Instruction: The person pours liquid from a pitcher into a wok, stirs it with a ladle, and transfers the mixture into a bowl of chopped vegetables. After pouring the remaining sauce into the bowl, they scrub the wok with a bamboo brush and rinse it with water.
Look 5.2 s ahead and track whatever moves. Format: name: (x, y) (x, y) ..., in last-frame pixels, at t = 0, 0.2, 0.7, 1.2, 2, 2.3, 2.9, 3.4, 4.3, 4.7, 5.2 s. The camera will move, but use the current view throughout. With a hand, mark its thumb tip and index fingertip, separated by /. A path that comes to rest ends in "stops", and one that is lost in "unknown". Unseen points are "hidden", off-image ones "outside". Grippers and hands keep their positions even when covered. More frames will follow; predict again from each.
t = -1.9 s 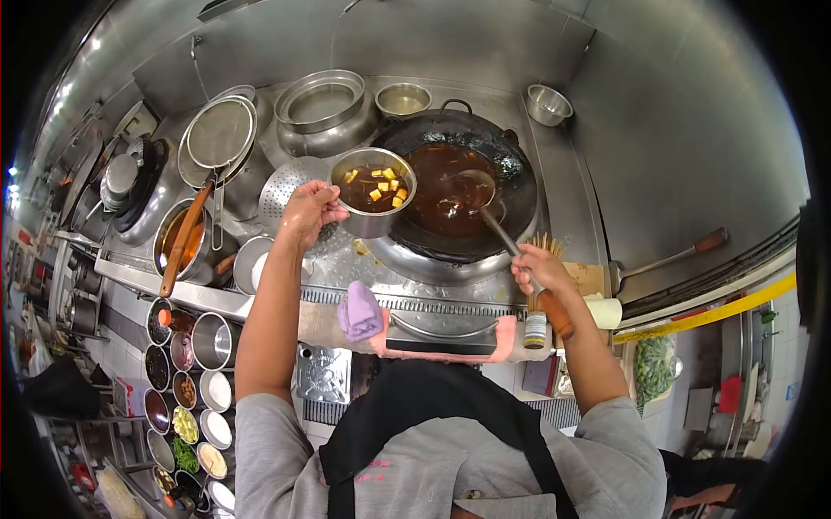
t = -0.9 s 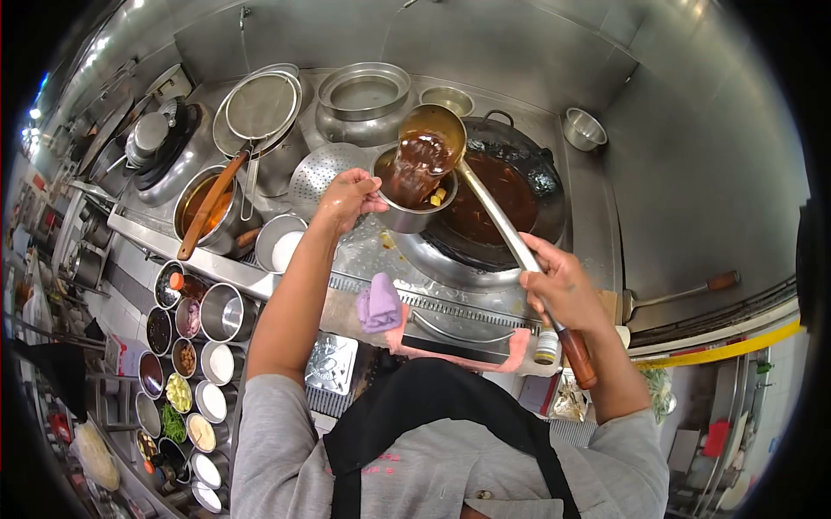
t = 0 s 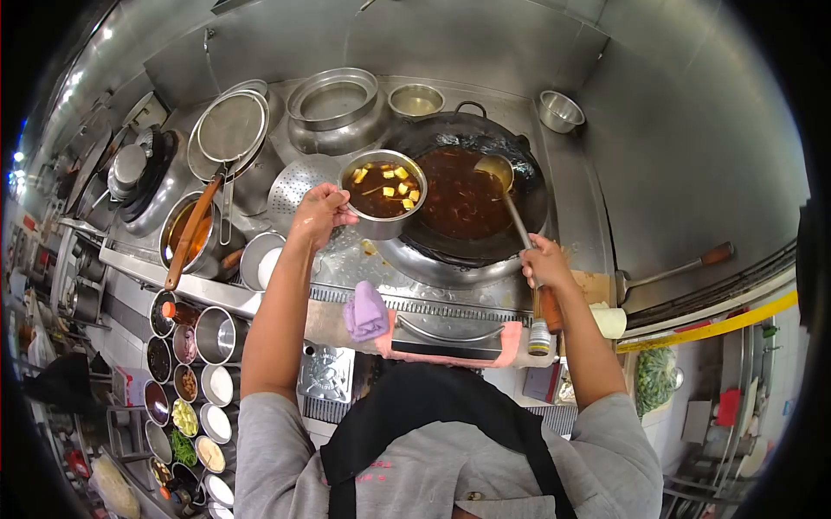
deep cylindrical steel container of vegetables and sauce: (383, 192) (383, 191) (381, 193) (381, 193) (382, 191) (378, 192) (300, 372) outside outside outside outside
long metal ladle with wooden handle: (519, 226) (516, 226) (500, 204) (484, 200) (497, 195) (518, 218) stops
left hand: (346, 191)/(342, 196) (346, 193)/(342, 197) (345, 192)/(341, 196) (346, 193)/(341, 197) (346, 193)/(340, 197) (341, 200)/(337, 206) (274, 407)/(278, 407) outside outside outside outside
right hand: (523, 255)/(525, 235) (531, 245)/(527, 235) (528, 249)/(515, 221) (513, 272)/(507, 227) (496, 201)/(493, 193) (419, 179)/(416, 181) (331, 342)/(329, 338) outside outside outside (153, 516)/(153, 515)

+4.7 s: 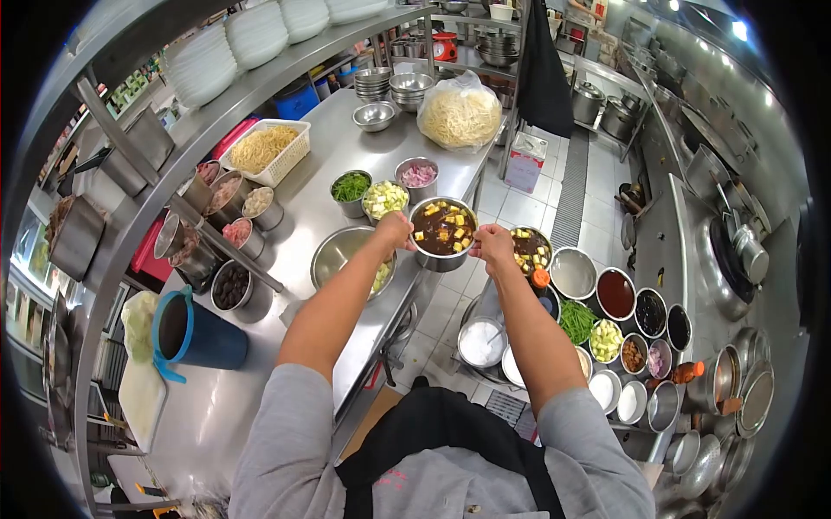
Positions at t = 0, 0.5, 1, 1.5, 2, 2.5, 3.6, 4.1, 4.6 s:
deep cylindrical steel container of vegetables and sauce: (443, 232) (442, 204) (430, 176) (410, 166) (418, 171) (418, 171) hidden hidden hidden
wide steel mixing bowl of chopped vegetables: (352, 263) (352, 263) (352, 263) (352, 263) (353, 267) (355, 272) (685, 515) stops
left hand: (412, 227)/(409, 225) (401, 205)/(403, 201) (304, 261)/(306, 254) (304, 286)/(299, 274) (318, 272)/(311, 273) (312, 274)/(317, 265) (696, 500)/(694, 500) stops
right hand: (474, 233)/(476, 231) (474, 203)/(475, 201) (455, 172)/(455, 172) (431, 163)/(432, 160) (293, 299)/(298, 285) (632, 477)/(634, 469) unknown

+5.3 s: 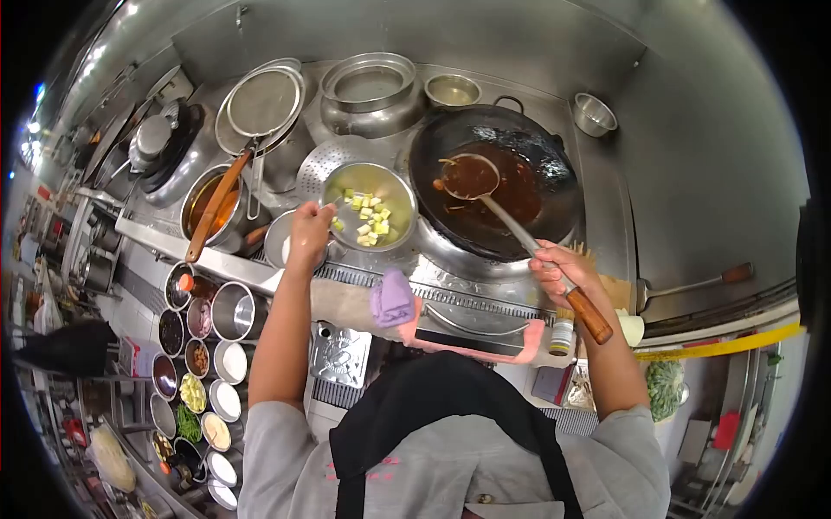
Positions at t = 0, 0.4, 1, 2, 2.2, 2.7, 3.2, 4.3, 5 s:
wide steel mixing bowl of chopped vegetables: (369, 208) (371, 204) (364, 223) (372, 239) stops
long metal ladle with wooden handle: (517, 231) (457, 232) (468, 235) (511, 191) (533, 203) (517, 229) (501, 226) (450, 249) (568, 205)
folded purple cloth: (392, 300) (392, 300) (392, 300) (392, 300) (392, 300) (392, 300) (397, 297) (365, 312) (487, 265)
left hand: (332, 205)/(326, 219) (335, 203)/(331, 216) (331, 234)/(329, 242) (342, 252)/(342, 263) (342, 254)/(345, 261) (338, 249)/(340, 254) (394, 293)/(373, 292) (352, 310)/(369, 289) (491, 236)/(493, 246)
right hand: (541, 250)/(535, 247) (493, 265)/(479, 241) (508, 281)/(498, 254) (532, 228)/(528, 202) (549, 241)/(549, 214) (536, 244)/(529, 237) (542, 247)/(524, 232) (493, 298)/(482, 264) (566, 230)/(567, 208)

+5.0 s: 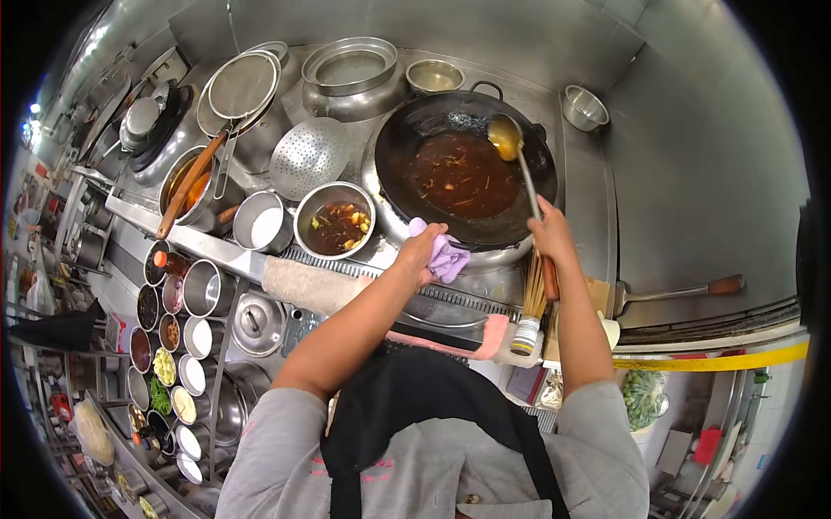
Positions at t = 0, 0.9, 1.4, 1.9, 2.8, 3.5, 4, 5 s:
long metal ladle with wooden handle: (531, 193) (516, 234) (540, 213) (507, 199) (437, 181) (388, 212) (383, 235) (399, 190)
large black wok: (466, 170) (467, 171) (462, 175) (447, 166) (435, 162) (441, 155) (442, 151) (434, 149)
folded purple cloth: (441, 253) (438, 254) (417, 283) (409, 291) (399, 289) (391, 289) (389, 291) (380, 287)
left hand: (446, 222)/(450, 233) (436, 239)/(447, 242) (415, 270)/(429, 268) (406, 279)/(417, 278) (395, 278)/(409, 277) (386, 278)/(399, 278) (384, 278)/(399, 280) (375, 275)/(390, 275)
right hand: (533, 222)/(538, 198) (526, 290)/(531, 260) (550, 280)/(560, 244) (521, 276)/(534, 235) (453, 232)/(458, 188) (411, 266)/(421, 228) (405, 296)/(415, 254) (410, 236)/(418, 193)

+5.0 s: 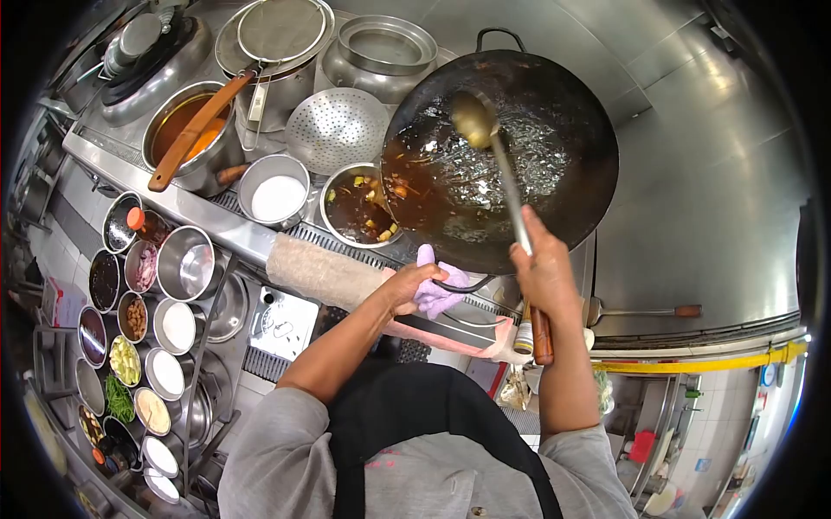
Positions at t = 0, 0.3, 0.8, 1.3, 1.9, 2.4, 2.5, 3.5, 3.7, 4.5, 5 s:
long metal ladle with wooden handle: (513, 202) (481, 219) (555, 216) (489, 229) (488, 237) (529, 235) (512, 249) (500, 246) (458, 236) (522, 101) (498, 93)
large black wok: (500, 162) (499, 162) (499, 161) (502, 161) (505, 157) (507, 159) (508, 157) (509, 166) (507, 175) (493, 177) (488, 178)
folded purple cloth: (438, 285) (436, 282) (438, 280) (442, 274) (445, 271) (446, 271) (447, 268) (448, 272) (446, 274) (475, 247) (377, 280)
left hand: (442, 274)/(451, 275) (440, 271)/(449, 276) (440, 267)/(452, 272) (448, 263)/(459, 268) (450, 259)/(460, 263) (450, 259)/(460, 262) (452, 258)/(460, 261) (453, 260)/(462, 263) (457, 259)/(465, 263) (483, 231)/(488, 239) (395, 264)/(376, 254)
right hand: (519, 247)/(528, 210) (497, 281)/(500, 243) (557, 274)/(569, 236) (508, 297)/(515, 259) (501, 300)/(505, 263) (531, 297)/(539, 261) (514, 309)/(522, 274) (508, 301)/(516, 267) (484, 310)/(487, 269) (527, 124)/(528, 113) (504, 109)/(502, 104)

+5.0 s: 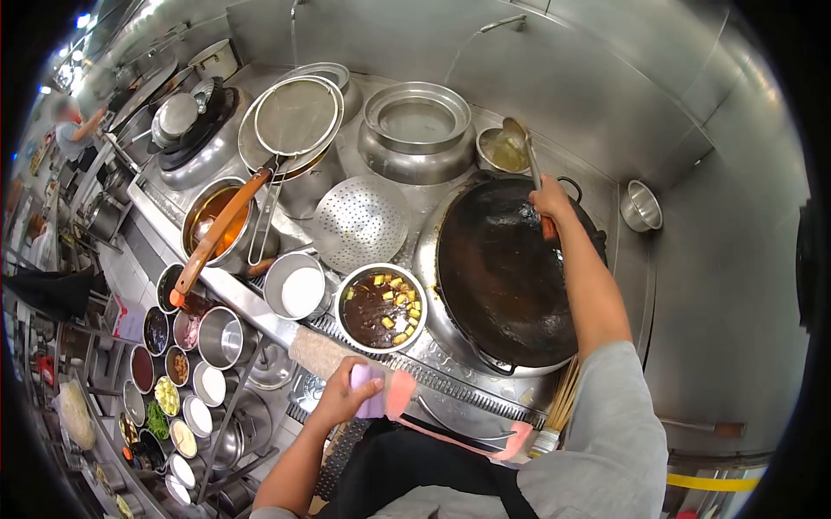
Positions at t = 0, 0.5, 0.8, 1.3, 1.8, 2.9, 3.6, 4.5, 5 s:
wide steel mixing bowl of chopped vegetables: (380, 309) (380, 309) (380, 309) (380, 309) (380, 309) (381, 309) (252, 440) outside outside
long metal ladle with wooden handle: (534, 166) (471, 134) (441, 139) (511, 147) (588, 283) (561, 336) stops
folded purple cloth: (367, 392) (390, 388) (380, 388) stops
left hand: (382, 383)/(371, 367) (391, 385)/(377, 362) (361, 396)/(343, 375) (334, 386)/(328, 370) (333, 327)/(330, 315) (348, 317)/(339, 313) (238, 468)/(234, 459) outside outside
right hand: (537, 188)/(536, 181) (471, 149)/(473, 143) (440, 140)/(444, 141) (530, 156)/(525, 163) (611, 324)/(604, 310) (407, 333)/(414, 330) (287, 461)/(286, 448) outside outside/(216, 517)

